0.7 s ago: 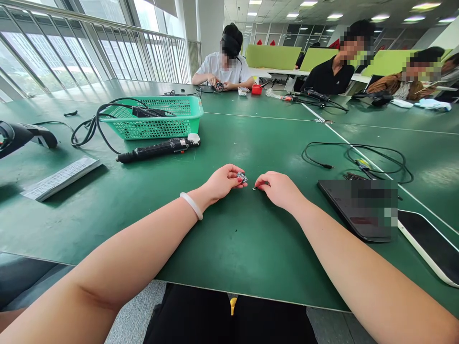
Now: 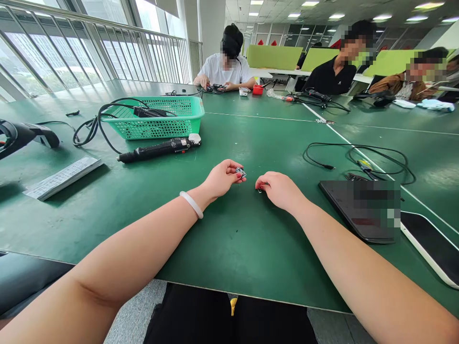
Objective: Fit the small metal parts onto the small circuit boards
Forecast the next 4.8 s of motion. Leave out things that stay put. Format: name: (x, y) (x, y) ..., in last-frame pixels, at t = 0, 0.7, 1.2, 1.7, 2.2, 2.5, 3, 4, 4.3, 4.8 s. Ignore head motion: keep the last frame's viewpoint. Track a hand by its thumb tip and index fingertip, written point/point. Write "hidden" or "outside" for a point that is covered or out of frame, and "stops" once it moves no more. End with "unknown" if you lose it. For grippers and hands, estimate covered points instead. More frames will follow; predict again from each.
small blue circuit board: (241, 172) (248, 178) (239, 175) (241, 176) (246, 180) stops
small rectangular metal bracket: (260, 191) (260, 191) (260, 191) (255, 189) (251, 179) (247, 182) stops
left hand: (240, 175)/(242, 169) (247, 179)/(248, 176) (237, 175)/(239, 172) (239, 176)/(242, 171) (249, 183)/(249, 176) (256, 190)/(252, 182) (256, 192)/(252, 183) (253, 187)/(249, 178) stops
right hand: (265, 184)/(258, 190) (261, 176)/(246, 173) (262, 187)/(258, 190) (262, 187)/(262, 192) (261, 179)/(259, 184) (256, 182)/(254, 187) (256, 184)/(254, 189) (252, 185)/(250, 183) stops

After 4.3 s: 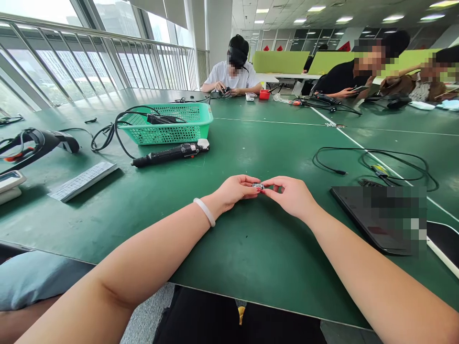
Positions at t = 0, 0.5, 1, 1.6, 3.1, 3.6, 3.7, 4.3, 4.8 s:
small blue circuit board: (258, 186) (257, 187) (257, 186) (255, 186) (254, 186) (259, 186) (259, 185) (190, 174) (143, 200)
left hand: (262, 190)/(260, 184) (262, 192)/(259, 184) (259, 192)/(258, 184) (259, 193)/(255, 184) (257, 195)/(255, 185) (261, 184)/(262, 182) (260, 182)/(263, 183) (197, 180)/(198, 176) (146, 205)/(144, 198)
right hand: (264, 189)/(261, 188) (263, 190)/(259, 188) (263, 190)/(259, 189) (260, 190)/(257, 187) (259, 192)/(257, 189) (259, 190)/(260, 190) (259, 190)/(260, 191) (263, 186)/(263, 179) (263, 185)/(262, 179)

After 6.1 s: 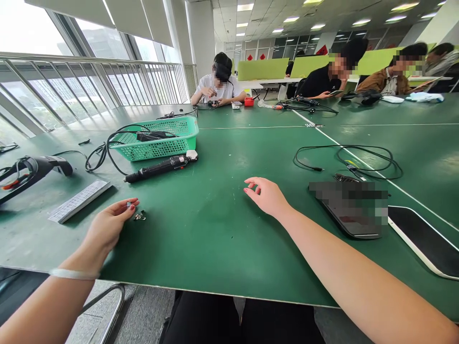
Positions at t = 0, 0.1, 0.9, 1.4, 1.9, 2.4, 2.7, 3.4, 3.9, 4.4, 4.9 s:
small blue circuit board: (131, 204) (151, 202) (232, 190) (240, 193) (242, 193) (242, 193) (241, 192) (239, 195) stops
left hand: (145, 206)/(141, 201) (164, 202)/(160, 198) (236, 189)/(240, 186) (240, 195)/(247, 188) (243, 194)/(249, 185) (243, 196)/(249, 185) (246, 198)/(251, 186) (239, 196)/(245, 191) (244, 196)/(248, 195) (239, 194)/(243, 189) (239, 195)/(244, 191)
right hand: (246, 189)/(245, 185) (247, 190)/(245, 185) (264, 200)/(260, 200) (248, 190)/(247, 189) (246, 191)/(242, 187) (248, 192)/(244, 188) (247, 195)/(244, 189) (259, 202)/(259, 206) (247, 192)/(244, 196) (256, 194)/(253, 195) (255, 195)/(253, 198)

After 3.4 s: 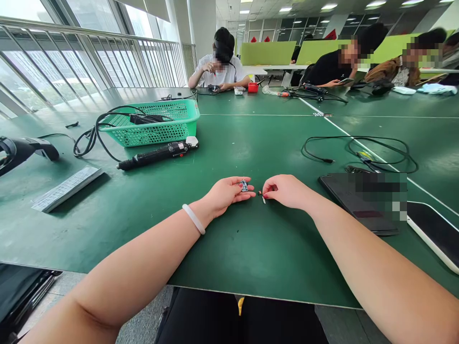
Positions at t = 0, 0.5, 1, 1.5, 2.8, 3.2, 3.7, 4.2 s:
right hand: (266, 194)/(265, 198) (255, 182)/(250, 187) (262, 185)/(258, 186) (262, 186)/(259, 189) (252, 186)/(249, 191) (252, 187)/(248, 191) (254, 186)/(248, 189) (257, 181)/(252, 178)

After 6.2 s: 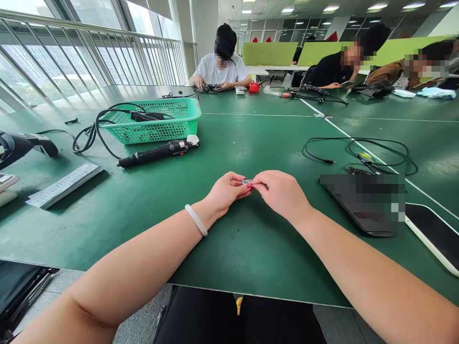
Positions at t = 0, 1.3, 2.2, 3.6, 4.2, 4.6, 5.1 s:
small rectangular metal bracket: hidden (257, 189) (254, 185) (249, 183) (246, 178) stops
right hand: (257, 183)/(253, 189) (264, 190)/(262, 197) (263, 180)/(260, 187) (254, 186)/(249, 184) (251, 181)/(245, 178) stops

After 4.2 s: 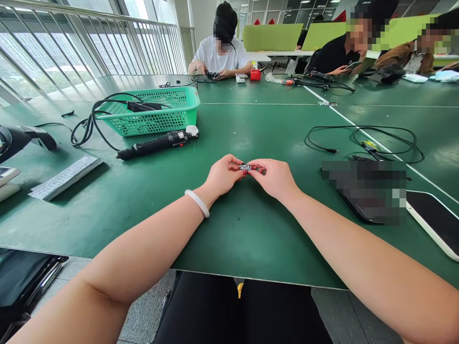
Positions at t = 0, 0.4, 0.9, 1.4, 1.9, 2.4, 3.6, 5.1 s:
small blue circuit board: (245, 167) (245, 167) (245, 167) (246, 164) (249, 160) (248, 158) (146, 182) (131, 182)
small rectangular metal bracket: (246, 167) (246, 167) (246, 167) (247, 164) (249, 160) (249, 158) hidden (141, 195)
left hand: (249, 174)/(242, 167) (248, 173)/(242, 167) (248, 172)/(242, 166) (247, 169)/(243, 164) (248, 165)/(245, 160) (250, 164)/(245, 158) (154, 184)/(152, 183) (143, 179)/(143, 177)
right hand: (251, 171)/(245, 168) (251, 171)/(245, 168) (251, 170)/(245, 167) (251, 168)/(246, 164) (253, 164)/(248, 159) (253, 163)/(248, 159) (252, 166)/(252, 164) (255, 165)/(253, 164)

